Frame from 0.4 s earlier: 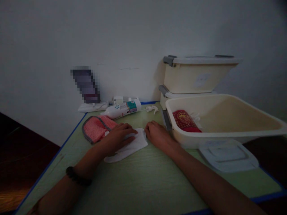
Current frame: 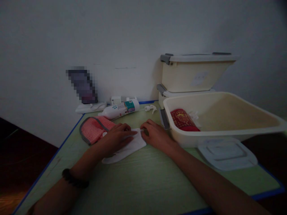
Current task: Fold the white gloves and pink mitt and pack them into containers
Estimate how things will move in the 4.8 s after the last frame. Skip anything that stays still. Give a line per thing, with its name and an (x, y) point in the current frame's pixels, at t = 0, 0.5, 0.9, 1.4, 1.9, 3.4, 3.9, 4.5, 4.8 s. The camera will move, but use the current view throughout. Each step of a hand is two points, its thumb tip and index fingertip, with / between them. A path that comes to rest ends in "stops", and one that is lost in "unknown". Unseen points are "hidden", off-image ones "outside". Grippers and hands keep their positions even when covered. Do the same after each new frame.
left hand: (132, 138)/(138, 134) (133, 138)/(139, 135) (134, 141)/(136, 132) (133, 141)/(135, 132) (133, 141)/(135, 131) (131, 142)/(136, 132) (136, 142)/(137, 137) stops
right hand: (143, 132)/(141, 130) (145, 124)/(143, 124) (142, 135)/(140, 136) (139, 138)/(144, 141) (140, 141)/(146, 142) (144, 131)/(143, 131) (142, 134)/(141, 135) (138, 135)/(141, 138) (139, 139)/(142, 141)

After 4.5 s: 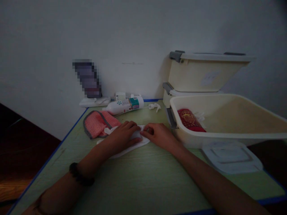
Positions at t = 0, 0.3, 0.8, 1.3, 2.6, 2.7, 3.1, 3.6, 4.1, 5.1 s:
left hand: (141, 140)/(141, 131) (139, 139)/(141, 131) (140, 140)/(140, 131) (139, 140)/(140, 130) (122, 127)/(123, 125) (121, 129)/(123, 127) (124, 129)/(124, 130) (125, 129)/(123, 130) (122, 134)/(126, 123) (114, 164)/(122, 144)
right hand: (142, 133)/(144, 135) (143, 137)/(146, 139) (142, 135)/(144, 133) (145, 135)/(143, 124) (138, 137)/(136, 130) (138, 136)/(140, 134) (145, 132)/(143, 133) (147, 129)/(144, 128) (144, 131)/(138, 127) (137, 144)/(134, 142)

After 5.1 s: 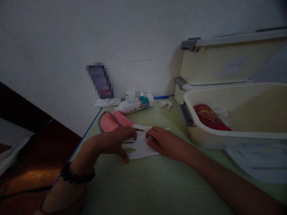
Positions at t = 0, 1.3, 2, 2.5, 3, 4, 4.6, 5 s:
white glove: (142, 144) (147, 145) (146, 142) (149, 140) (149, 138) (149, 140) (142, 145) (146, 155)
left hand: (127, 161)/(134, 142) (143, 136)/(142, 132) (137, 139)/(139, 135) (140, 143)/(147, 145) (141, 140)/(145, 142) (149, 137)/(148, 137) (149, 153)/(148, 137) (147, 126)/(147, 125)
right hand: (149, 142)/(146, 140) (155, 135)/(154, 132) (163, 134)/(159, 136) (165, 132)/(159, 134) (166, 134)/(161, 135) (162, 135)/(166, 134) (154, 124)/(156, 118) (150, 128)/(153, 123)

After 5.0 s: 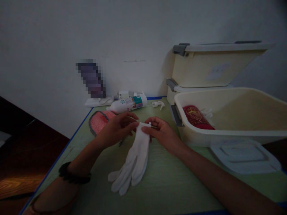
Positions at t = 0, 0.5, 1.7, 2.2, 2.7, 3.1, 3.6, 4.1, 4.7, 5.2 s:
white glove: (138, 155) (139, 155) (147, 141) (146, 136) (142, 134) (143, 140) (143, 145) (142, 140) (140, 147) (145, 148)
left hand: (139, 127)/(139, 125) (139, 127)/(139, 125) (130, 125)/(134, 124) (131, 121)/(131, 120) (127, 117)/(126, 116) (127, 124)/(128, 120) (129, 128)/(131, 129) (126, 124)/(129, 125) (135, 118)/(132, 112) (137, 124)/(132, 109)
right hand: (142, 128)/(146, 124) (142, 129)/(143, 125) (142, 134)/(141, 131) (143, 129)/(141, 126) (143, 131)/(142, 127) (147, 136)/(148, 136) (147, 138)/(148, 139) (147, 137)/(150, 138) (140, 136)/(140, 131) (144, 128)/(146, 126)

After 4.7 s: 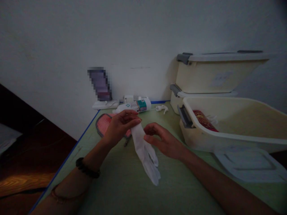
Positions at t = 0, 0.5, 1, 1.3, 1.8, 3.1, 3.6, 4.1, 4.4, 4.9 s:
white glove: (144, 149) (150, 150) (155, 151) (155, 152) (154, 154) (142, 142) (143, 143) (142, 141) stops
left hand: (140, 121)/(137, 115) (142, 127)/(137, 113) (146, 125)/(145, 122) (147, 127)/(147, 126) (149, 132)/(147, 127) (140, 149)/(140, 149) (137, 144)/(126, 148) (133, 142)/(126, 144) (131, 146)/(128, 144) (137, 151)/(135, 143)
right hand: (145, 138)/(144, 133) (149, 131)/(151, 129) (152, 128)/(156, 126) (151, 128)/(152, 125) (150, 130)/(152, 128) (156, 127)/(152, 128) (154, 128)/(151, 126) (147, 144)/(146, 145) (150, 153)/(144, 151) (148, 149)/(146, 151)

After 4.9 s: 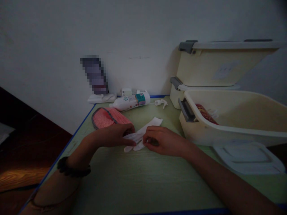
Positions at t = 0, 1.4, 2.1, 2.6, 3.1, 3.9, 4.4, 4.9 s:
white glove: (141, 136) (147, 136) (144, 138) (142, 139) (144, 136) (144, 138) stops
left hand: (135, 145)/(133, 138) (138, 145)/(139, 148) (129, 135)/(130, 138) (127, 136)/(129, 135) (132, 134)/(133, 131) (129, 135)/(130, 136) (131, 135)/(130, 138) (130, 139)/(129, 141)
right hand: (147, 144)/(145, 145) (154, 125)/(152, 125) (150, 136)/(147, 135) (141, 140)/(139, 140) (146, 128)/(147, 129) (144, 133)/(143, 134) (143, 139)/(137, 139) (145, 139)/(136, 138)

